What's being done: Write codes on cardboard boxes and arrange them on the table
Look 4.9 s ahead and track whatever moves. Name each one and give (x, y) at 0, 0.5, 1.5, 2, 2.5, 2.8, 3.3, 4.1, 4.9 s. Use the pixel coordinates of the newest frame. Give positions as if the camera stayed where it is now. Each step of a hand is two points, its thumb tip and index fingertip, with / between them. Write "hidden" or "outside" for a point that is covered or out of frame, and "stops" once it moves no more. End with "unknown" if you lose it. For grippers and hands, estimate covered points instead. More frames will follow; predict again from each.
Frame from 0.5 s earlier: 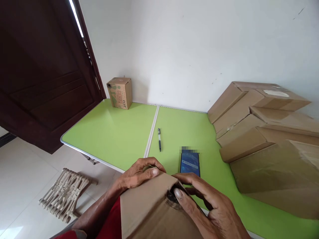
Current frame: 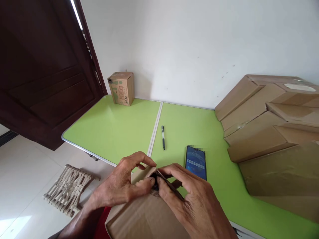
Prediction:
small plain cardboard box: (147, 214) (144, 201) (159, 205) (161, 220) (163, 216) (161, 204) (157, 202) (151, 206) (127, 208)
black and clear pen: (163, 137) (163, 137) (227, 161) (236, 167) (247, 173) (168, 135) (169, 142) stops
left hand: (152, 179)/(157, 167) (149, 166)/(154, 164) (149, 203)/(163, 169) (159, 213)/(168, 174) (154, 207)/(164, 171) (146, 198)/(156, 167) (138, 192)/(149, 163) (133, 186)/(143, 160) (133, 192)/(138, 160)
right hand: (160, 175)/(158, 181) (154, 165)/(152, 175) (214, 155)/(212, 158) unknown

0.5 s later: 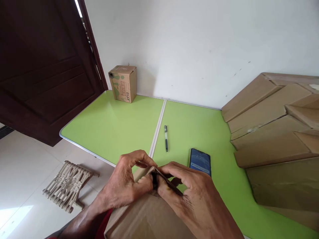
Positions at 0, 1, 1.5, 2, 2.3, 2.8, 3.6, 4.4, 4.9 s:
small plain cardboard box: (147, 216) (164, 222) outside (168, 236) (167, 222) (162, 219) (155, 222) (126, 221) (125, 227)
black and clear pen: (166, 138) (251, 177) (264, 186) (279, 196) (172, 135) (172, 143) stops
smartphone: (200, 163) (200, 163) (200, 163) (200, 163) (200, 163) (200, 163) (196, 171) hidden hidden
left hand: (152, 174)/(158, 171) (153, 219)/(168, 177) (164, 232)/(174, 183) (159, 226)/(169, 180) (149, 217)/(160, 175) (141, 207)/(152, 169) (135, 198)/(145, 166) (134, 204)/(140, 165) (134, 204)/(142, 167)
right hand: (158, 174)/(155, 184) (230, 166)/(226, 168) unknown

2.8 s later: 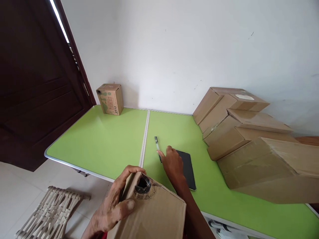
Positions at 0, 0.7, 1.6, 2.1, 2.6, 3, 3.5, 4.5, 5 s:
small plain cardboard box: (152, 211) (152, 225) outside (111, 238) (143, 229) (146, 223) (135, 224) (133, 195) (103, 131)
smartphone: (186, 170) (180, 171) hidden hidden (210, 177) (184, 170) (185, 169) stops
left hand: (134, 204)/(142, 172) (128, 198)/(136, 170) (128, 205)/(131, 170) (128, 205)/(133, 172) (126, 202)/(133, 171) (128, 204)/(135, 171) (131, 206)/(138, 172) (96, 170)/(96, 143) unknown
right hand: (161, 151)/(167, 153) (176, 172)/(179, 173) unknown

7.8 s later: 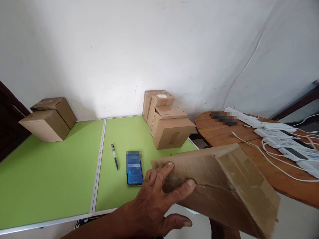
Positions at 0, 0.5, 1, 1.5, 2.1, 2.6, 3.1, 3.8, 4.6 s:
taped plain cardboard box: (219, 186) (163, 176) (89, 182) (76, 221) (82, 233) outside outside (68, 236) outside
black and clear pen: (115, 157) (115, 157) (115, 157) (115, 157) (115, 157) (115, 157) (115, 157) (112, 154) (95, 198)
left hand: (193, 228)/(190, 181) outside (85, 160)/(94, 150) (78, 193)/(82, 181) (84, 201)/(82, 183) (105, 181)/(106, 182) (99, 186)/(102, 187) (99, 192)/(99, 180) (98, 202)/(97, 176)

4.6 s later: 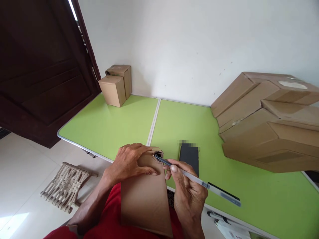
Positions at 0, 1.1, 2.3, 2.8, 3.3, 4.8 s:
taped plain cardboard box: (146, 194) (145, 189) (145, 193) (141, 197) (130, 197) (142, 192)
black and clear pen: (197, 179) (167, 131) (168, 137) stops
smartphone: (189, 159) (189, 159) (186, 160) (177, 186) (160, 185) (190, 171)
left hand: (156, 173)/(156, 149) (157, 172)/(155, 150) (155, 169)/(154, 149) (152, 165)/(151, 153) (142, 161)/(140, 162) (152, 167)/(150, 146)
right hand: (172, 165)/(168, 162) (162, 135)/(165, 140) (181, 160)/(182, 160) (186, 193)/(168, 179) (180, 187)/(157, 180) (196, 172)/(197, 175)

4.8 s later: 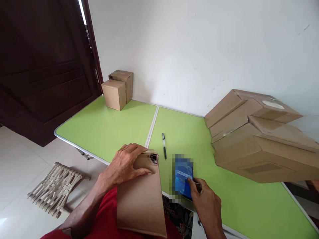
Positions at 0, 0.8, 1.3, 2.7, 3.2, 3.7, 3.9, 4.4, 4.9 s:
taped plain cardboard box: (141, 194) (120, 167) (110, 137) (109, 97) stops
flat plain cardboard box: (267, 159) (267, 159) (267, 159) (267, 159) (267, 159) (267, 159) (267, 159) (298, 161) outside
right hand: (189, 179)/(190, 181) (140, 194)/(141, 164) (130, 141)/(127, 136) unknown

